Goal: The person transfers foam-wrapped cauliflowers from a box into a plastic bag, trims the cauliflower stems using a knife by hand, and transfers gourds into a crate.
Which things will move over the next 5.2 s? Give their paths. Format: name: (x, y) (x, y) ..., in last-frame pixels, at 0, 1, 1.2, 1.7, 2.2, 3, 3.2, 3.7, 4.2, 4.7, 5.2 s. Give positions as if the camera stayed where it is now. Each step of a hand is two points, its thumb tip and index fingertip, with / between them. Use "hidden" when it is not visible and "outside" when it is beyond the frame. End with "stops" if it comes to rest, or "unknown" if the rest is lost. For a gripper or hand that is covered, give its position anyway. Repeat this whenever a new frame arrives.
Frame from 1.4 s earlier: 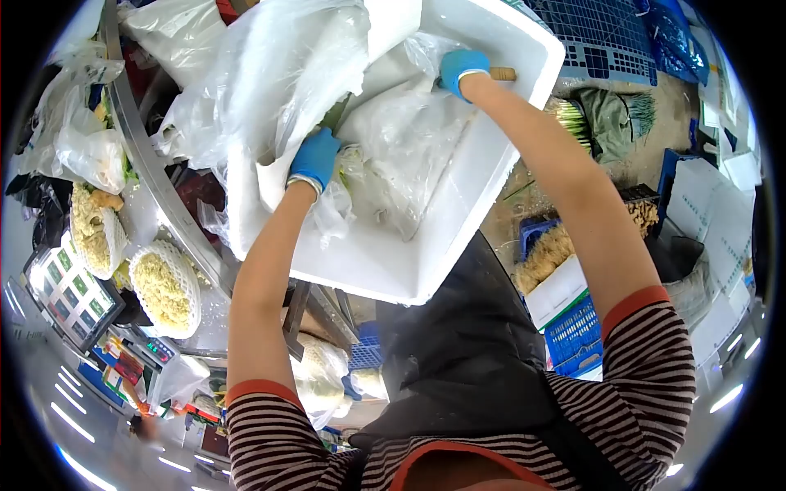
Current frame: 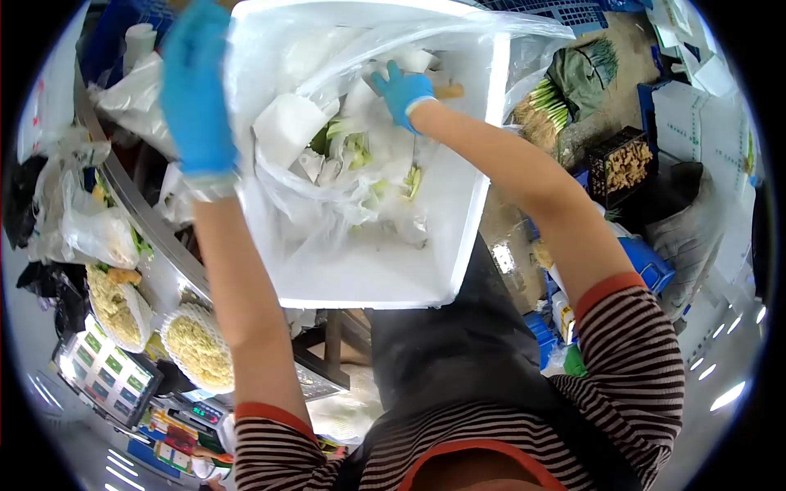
curved knife with wooden handle: (424, 95) (428, 190) (480, 167) (428, 184) (434, 205) (448, 237) (491, 264) (559, 415) (543, 434) (528, 443) (519, 438)
pale green gourd: hidden (413, 113) (411, 124) (388, 192) (397, 199) (415, 216) (442, 229) (523, 365) (544, 407) (530, 426) (521, 424)
pale green gourd: hidden hidden hidden hidden hidden (333, 144) (334, 184) (337, 251) (548, 412) (568, 406) (563, 396)
clear plastic liner bag: (356, 153) (369, 94) (366, 82) (366, 82) (380, 70) (449, 89) (522, 133) (283, 103) (283, 103) hidden hidden
crumpled white packing paper: (325, 129) (325, 129) (325, 129) (331, 136) (344, 143) (374, 181) (374, 181) (374, 181) (374, 181) hidden hidden
left hand: (226, 35)/(224, 11) (444, 77)/(433, 69) (412, 90)/(408, 91) (353, 127)/(358, 124) (349, 97)/(345, 87) (340, 95)/(334, 71) (365, 179)/(349, 144) (351, 286)/(328, 258) (538, 436)/(577, 426) (567, 411)/(582, 406) (563, 405)/(570, 405)
right hand: (390, 110)/(389, 90) (417, 192)/(422, 191) (453, 127)/(447, 138) (389, 194)/(388, 163) (401, 222)/(387, 173) (429, 240)/(415, 222) (475, 268)/(453, 249) (543, 418)/(559, 404) (543, 429)/(562, 421) (531, 439)/(536, 437) (525, 432)/(522, 436)

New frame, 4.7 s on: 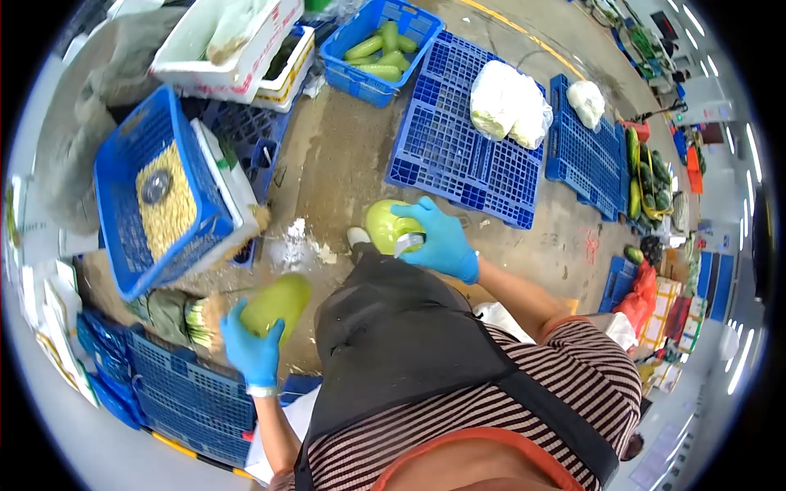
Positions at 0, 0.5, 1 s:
curved knife with wooden handle: (420, 239) (465, 115) (423, 39)
pale green gourd: (391, 226) (436, 122) (403, 47)
pale green gourd: (275, 306) (341, 37) (363, 39)
left hand: (278, 324)/(244, 303) (349, 29)/(339, 13) (339, 49)/(338, 51)
right hand: (403, 251)/(399, 211) (441, 123)/(459, 101) (405, 41)/(421, 32)

